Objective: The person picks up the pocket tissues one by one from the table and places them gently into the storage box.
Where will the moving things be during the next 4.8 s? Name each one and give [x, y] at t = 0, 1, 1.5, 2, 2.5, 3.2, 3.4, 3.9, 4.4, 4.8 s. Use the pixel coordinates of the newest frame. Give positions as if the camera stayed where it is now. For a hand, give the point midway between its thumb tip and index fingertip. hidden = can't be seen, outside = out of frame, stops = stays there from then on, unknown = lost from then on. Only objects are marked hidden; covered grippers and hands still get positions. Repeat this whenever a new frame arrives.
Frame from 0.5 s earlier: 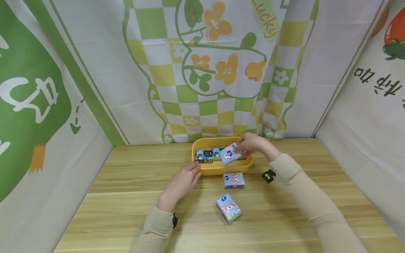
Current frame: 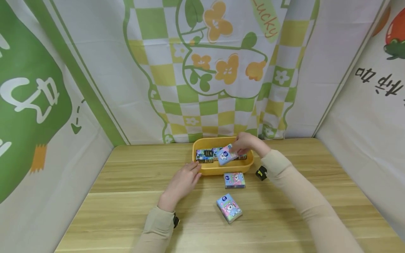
blue cartoon pocket tissue pack: [227, 155] [219, 159] [216, 161] [213, 162] [210, 162] stops
right hand: [226, 151] [218, 155] [214, 158] [211, 160] stops

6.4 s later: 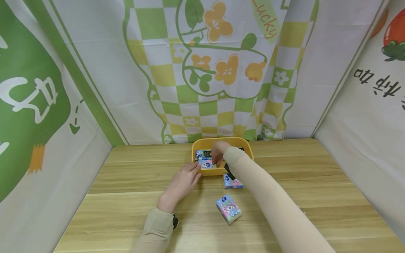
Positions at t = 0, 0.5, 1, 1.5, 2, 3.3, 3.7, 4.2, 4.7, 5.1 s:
right hand: [208, 162] [208, 162] [210, 156] [212, 155] [215, 157] [230, 172] [235, 176] [235, 180] stops

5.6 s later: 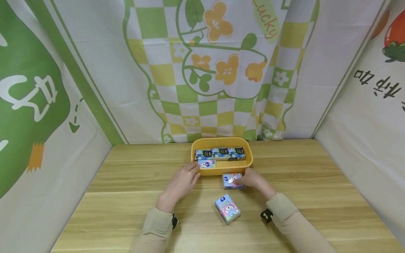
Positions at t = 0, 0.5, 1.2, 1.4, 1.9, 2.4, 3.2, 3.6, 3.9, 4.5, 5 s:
blue cartoon pocket tissue pack: [233, 181] [233, 181] [233, 181] [233, 181] [232, 182] [232, 179] [235, 168] [236, 163] [235, 161] [232, 156] [229, 156]
right hand: [231, 180] [231, 180] [233, 183] [233, 183] [232, 182] [233, 177] [235, 167] [235, 162] [235, 159] [231, 155] [229, 156]

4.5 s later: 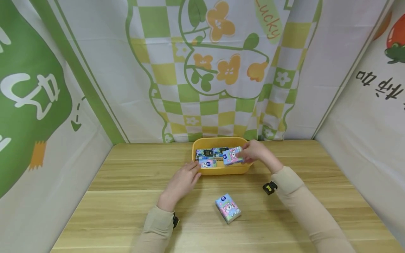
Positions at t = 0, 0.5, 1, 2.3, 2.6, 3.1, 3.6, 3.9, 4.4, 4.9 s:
blue cartoon pocket tissue pack: [233, 156] [230, 156] [231, 157] [227, 160] stops
right hand: [232, 154] [230, 156] [230, 156] [226, 157] stops

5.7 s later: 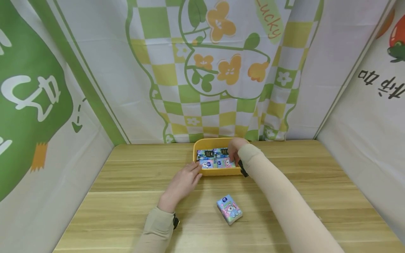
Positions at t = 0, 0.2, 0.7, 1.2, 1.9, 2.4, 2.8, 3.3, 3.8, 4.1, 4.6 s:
right hand: [226, 161] [226, 162] [226, 161] [226, 161] [226, 157] [226, 154] [227, 160] [228, 167] [229, 177] [228, 185] [226, 196]

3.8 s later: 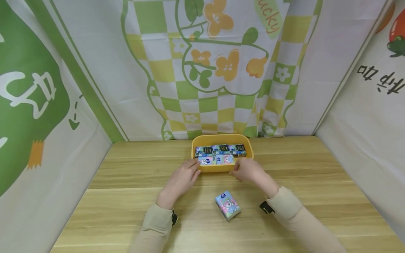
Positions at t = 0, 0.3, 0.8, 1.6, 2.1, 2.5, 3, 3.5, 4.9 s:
blue cartoon pocket tissue pack: [228, 205] [228, 205] [228, 205] [228, 206] [227, 206] [227, 206] [226, 205] [226, 205] [233, 180]
right hand: [227, 173] [226, 182] [224, 193] [225, 201] [223, 202] [222, 202] [221, 201] [219, 200] [229, 176]

